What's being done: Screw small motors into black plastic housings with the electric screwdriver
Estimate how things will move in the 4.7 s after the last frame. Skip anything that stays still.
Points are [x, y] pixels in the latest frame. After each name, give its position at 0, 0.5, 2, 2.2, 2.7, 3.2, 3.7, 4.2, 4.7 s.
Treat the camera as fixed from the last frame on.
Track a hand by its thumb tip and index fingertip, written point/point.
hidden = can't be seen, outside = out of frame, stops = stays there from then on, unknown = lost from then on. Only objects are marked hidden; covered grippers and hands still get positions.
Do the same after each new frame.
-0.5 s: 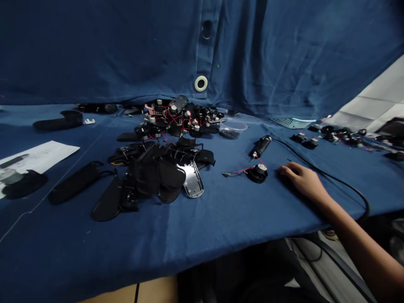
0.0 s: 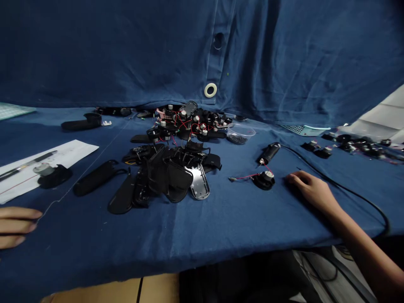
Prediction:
black plastic housing: hidden hidden [217, 164] [249, 173] [255, 183] [252, 181] [249, 172] [254, 175] [259, 175]
right hand: [289, 177]/[287, 180] [294, 177]/[290, 179] [282, 175]/[271, 156] [283, 175]/[271, 162] [279, 176]/[271, 173] [276, 178]/[265, 173] [274, 178]/[266, 174] stops

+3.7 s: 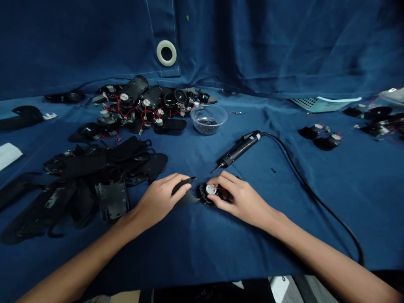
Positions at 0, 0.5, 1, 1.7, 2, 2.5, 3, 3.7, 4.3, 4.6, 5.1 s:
black plastic housing: [180, 187] [192, 189] [194, 190] [195, 190] stops
left hand: [187, 183]/[189, 180] [194, 208]/[200, 194] [196, 208]/[201, 197] [197, 207]/[204, 195] [196, 206]/[204, 195] [196, 207]/[204, 196] [196, 210]/[204, 198] stops

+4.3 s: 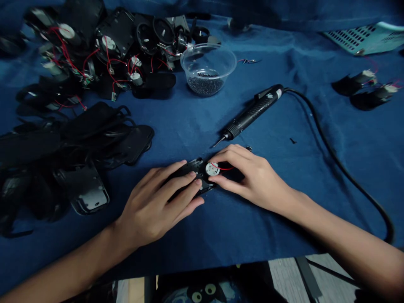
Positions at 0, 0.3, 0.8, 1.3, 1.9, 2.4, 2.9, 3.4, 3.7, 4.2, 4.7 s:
left hand: [193, 198]/[201, 184] [194, 199]/[203, 183] [194, 197]/[203, 182] [193, 197]/[201, 182] [191, 195]/[202, 181] [189, 195]/[201, 182] [180, 190]/[202, 185] [181, 192]/[204, 185] [180, 190]/[204, 184] stops
right hand: [213, 180]/[211, 167] [214, 180]/[211, 167] [212, 180]/[211, 166] [213, 181]/[211, 167] [213, 182]/[209, 163] [211, 199]/[198, 158] [210, 202]/[200, 158] [210, 198]/[199, 160] [209, 198]/[199, 160] [211, 185]/[209, 170] [213, 191]/[200, 161]

